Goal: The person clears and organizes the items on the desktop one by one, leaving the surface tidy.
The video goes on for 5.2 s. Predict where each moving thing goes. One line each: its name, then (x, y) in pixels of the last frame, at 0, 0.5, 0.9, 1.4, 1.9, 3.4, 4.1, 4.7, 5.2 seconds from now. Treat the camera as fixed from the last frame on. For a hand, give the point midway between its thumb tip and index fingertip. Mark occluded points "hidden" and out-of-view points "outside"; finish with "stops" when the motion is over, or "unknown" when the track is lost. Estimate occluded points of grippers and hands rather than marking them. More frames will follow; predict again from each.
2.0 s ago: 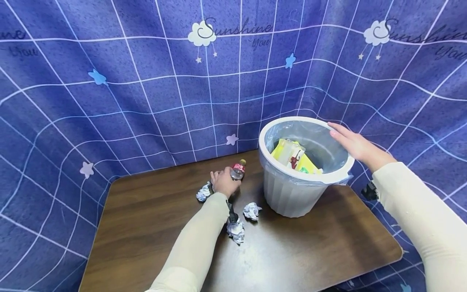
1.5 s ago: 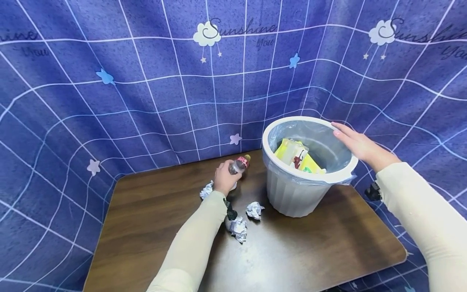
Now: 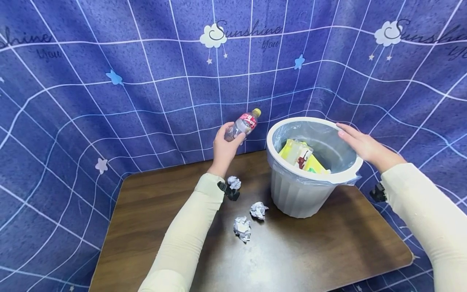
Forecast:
clear plastic bottle with red label and yellow cap: (243, 127) (256, 119) (273, 122) (286, 131) hidden hidden hidden hidden hidden
crumpled white paper ball: (211, 190) (211, 190) (211, 190) (211, 190) (211, 190) (211, 190) (210, 191) (211, 191) (212, 179)
left hand: (234, 129) (246, 123) (264, 125) (273, 124) (259, 124) (203, 180) (205, 191) (206, 193) (206, 181)

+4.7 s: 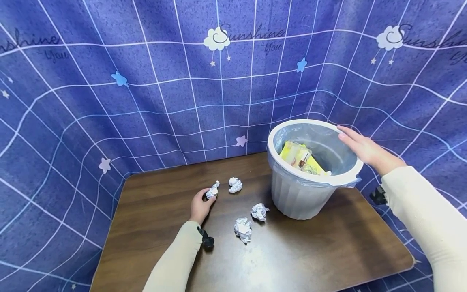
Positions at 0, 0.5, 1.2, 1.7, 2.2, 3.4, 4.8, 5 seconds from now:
crumpled white paper ball: (212, 191) (214, 180) (223, 159) (233, 145) (245, 135) hidden hidden hidden
left hand: (207, 193) (208, 181) (218, 160) (227, 146) (239, 136) (271, 132) (228, 173) (230, 178)

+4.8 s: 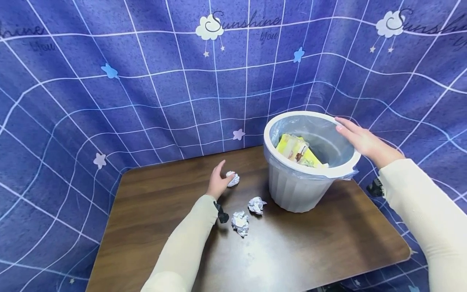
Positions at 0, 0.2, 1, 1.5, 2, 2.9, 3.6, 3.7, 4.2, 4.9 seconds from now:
crumpled white paper ball: (233, 179) (233, 179) (233, 178) (230, 168) (232, 160) (245, 139) (260, 121) (262, 120) (274, 127) (286, 150)
left hand: (225, 167) (226, 172) (227, 176) (224, 165) (226, 156) (238, 137) (253, 118) (255, 117) (265, 115) (245, 135)

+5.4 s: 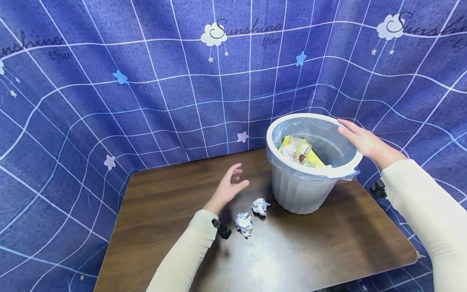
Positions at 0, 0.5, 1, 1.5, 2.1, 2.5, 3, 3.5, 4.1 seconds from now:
crumpled white paper ball: (244, 224) (244, 224) (243, 224) (242, 221) (237, 204) (237, 169) (244, 138) (268, 124) hidden
left hand: (240, 173) (236, 203) (241, 219) (240, 219) (235, 202) (234, 168) (242, 136) (265, 122) (278, 120)

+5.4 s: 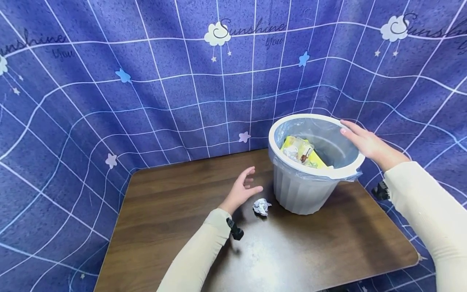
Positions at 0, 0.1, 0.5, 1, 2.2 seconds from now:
crumpled white paper ball: (261, 207) (261, 207) (261, 207) (259, 205) (257, 130)
left hand: (253, 177) (254, 181) (258, 198) (259, 204) (255, 128)

